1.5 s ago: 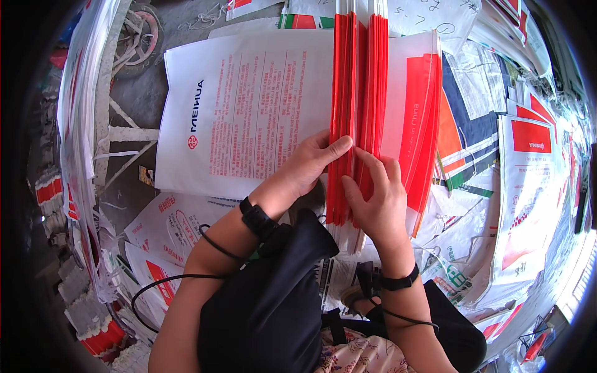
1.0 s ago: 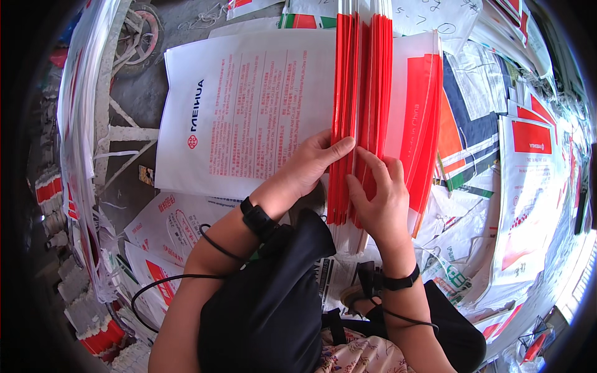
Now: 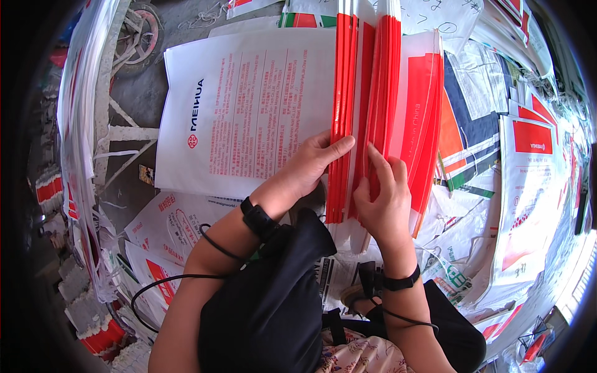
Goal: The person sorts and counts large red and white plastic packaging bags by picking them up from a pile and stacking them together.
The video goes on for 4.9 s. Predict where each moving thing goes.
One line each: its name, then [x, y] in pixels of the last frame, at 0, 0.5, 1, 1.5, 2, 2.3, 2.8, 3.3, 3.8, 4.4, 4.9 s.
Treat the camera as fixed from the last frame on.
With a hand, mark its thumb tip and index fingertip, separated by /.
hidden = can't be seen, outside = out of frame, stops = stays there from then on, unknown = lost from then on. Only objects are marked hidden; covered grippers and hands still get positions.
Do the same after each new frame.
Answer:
thick stack of red and white MEIHUA bags: [303, 114] [302, 114] [303, 114] [304, 114] [305, 114] [306, 115] [307, 116] [308, 116] [294, 114] [296, 116] [278, 109]
left hand: [348, 138]/[357, 135] [348, 137]/[359, 136] [349, 136]/[360, 138] [353, 142]/[364, 138] [353, 146]/[359, 133] [364, 154]/[374, 130] [366, 156]/[375, 142] [386, 164]/[391, 154] [401, 207]/[412, 182] [360, 192]/[365, 180] [265, 210]/[276, 188]
right hand: [368, 180]/[371, 146] [366, 182]/[369, 146] [366, 182]/[367, 149] [369, 181]/[370, 147] [375, 181]/[381, 146] [369, 175]/[383, 154] [385, 170]/[393, 157] [392, 169]/[427, 144] [403, 159]/[419, 128] [410, 146]/[411, 119] [375, 202]/[382, 190]

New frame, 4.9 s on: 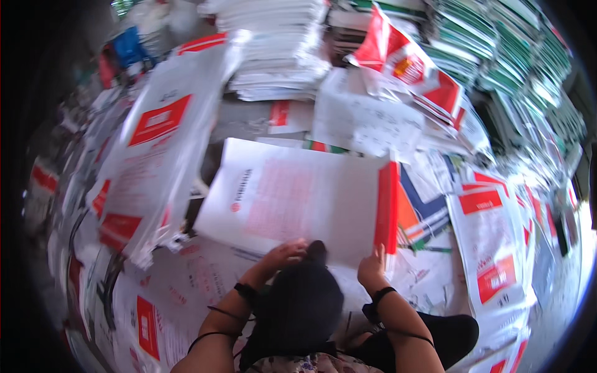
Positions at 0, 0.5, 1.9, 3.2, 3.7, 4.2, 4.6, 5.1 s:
thin bunch of red and white MEIHUA bags: hidden [246, 359] [223, 358] [222, 354] [225, 353] [215, 354] [181, 343] [196, 336]
left hand: [298, 248]/[304, 240] [219, 301]/[217, 294] [203, 361]/[202, 357] [219, 355]/[212, 348] [225, 354]/[213, 343] [212, 352]/[209, 346] [191, 341]/[188, 343] [199, 297]/[198, 297]
right hand: [366, 266]/[370, 259] [413, 241]/[413, 234] [443, 249]/[439, 252] [440, 242]/[434, 246] [439, 245]/[434, 246] [437, 245]/[433, 248] [423, 244]/[421, 238] [283, 292]/[273, 262]

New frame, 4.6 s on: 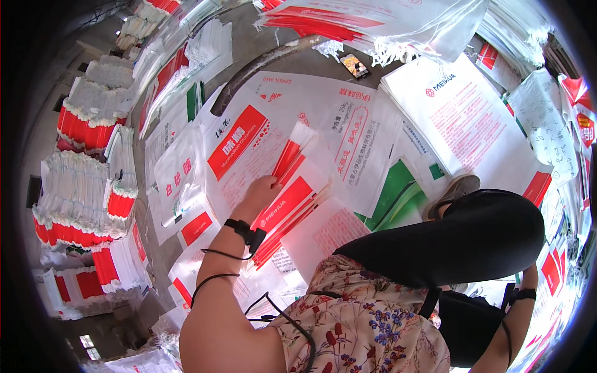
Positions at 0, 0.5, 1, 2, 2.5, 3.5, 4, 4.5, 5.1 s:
thin bunch of red and white MEIHUA bags: [275, 183] [352, 179] [409, 175] [406, 175] [406, 175] [400, 177] [398, 178] [402, 189] [403, 192]
left hand: [281, 186]/[274, 186] [377, 141]/[366, 141] [454, 139]/[442, 139] [450, 152]/[439, 129] [436, 137]/[443, 120] [445, 159]/[440, 136] [441, 161]/[438, 135] [433, 175]/[442, 140] [436, 175]/[448, 138]
right hand: [522, 248]/[521, 243] [524, 193]/[529, 163] [414, 187]/[420, 162] [425, 184]/[411, 165] [423, 183]/[412, 164] [415, 184]/[413, 166] [414, 185]/[411, 166] [402, 201]/[403, 175] [404, 198]/[407, 177]

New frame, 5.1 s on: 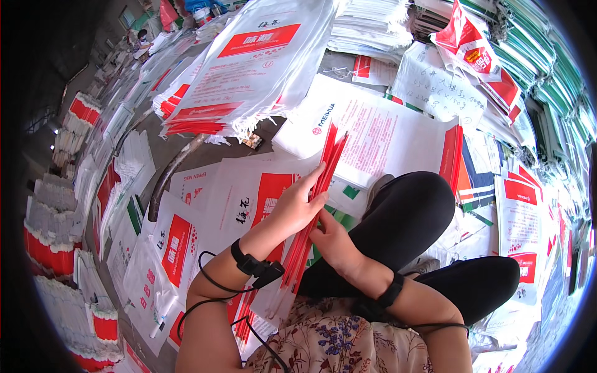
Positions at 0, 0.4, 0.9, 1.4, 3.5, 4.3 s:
thin bunch of red and white MEIHUA bags: [307, 224] [301, 234] [314, 230] [298, 240] [450, 146] [425, 135]
left hand: [326, 197]/[323, 164] [318, 201]/[317, 177] [300, 246]/[309, 232] [282, 257]/[282, 250] [384, 193]/[382, 212] [354, 167]/[353, 166]
right hand: [310, 228]/[307, 211] [307, 234]/[305, 223] [332, 206]/[324, 203] [320, 211]/[320, 210] [521, 133]/[517, 136] [513, 105]/[508, 101]

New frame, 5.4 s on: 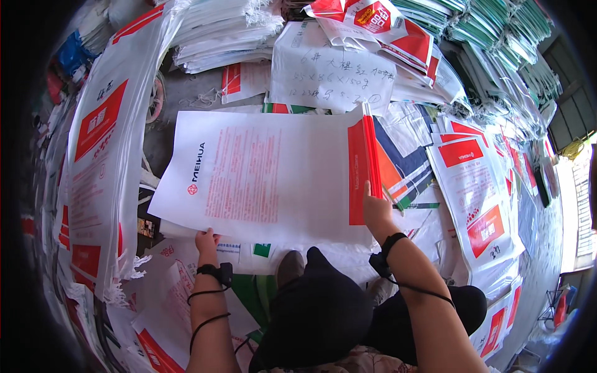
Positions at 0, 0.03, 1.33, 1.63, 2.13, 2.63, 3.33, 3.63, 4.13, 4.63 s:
thin bunch of red and white MEIHUA bags: [280, 173] [280, 174] [281, 179] [278, 180] [265, 193] stops
single red and white MEIHUA bag: [177, 312] [177, 312] [177, 312] [177, 312] [177, 312] [191, 329] [189, 326] [185, 320] [198, 298] [177, 300]
left hand: [210, 226]/[211, 228] [210, 226]/[212, 229] [219, 230]/[220, 237] [219, 232]/[222, 238] [232, 296]/[231, 294] [220, 360]/[219, 364] [231, 363]/[226, 360] [224, 362]/[224, 360] [221, 367]/[218, 367] [187, 353]/[178, 347]
right hand: [370, 205]/[370, 181] [371, 205]/[370, 182] [379, 201]/[371, 190] [369, 215]/[367, 210] [363, 214]/[363, 207] [375, 207]/[374, 201] [392, 205]/[391, 197] [390, 207]/[389, 199] [395, 214]/[393, 205] [339, 224]/[336, 216]

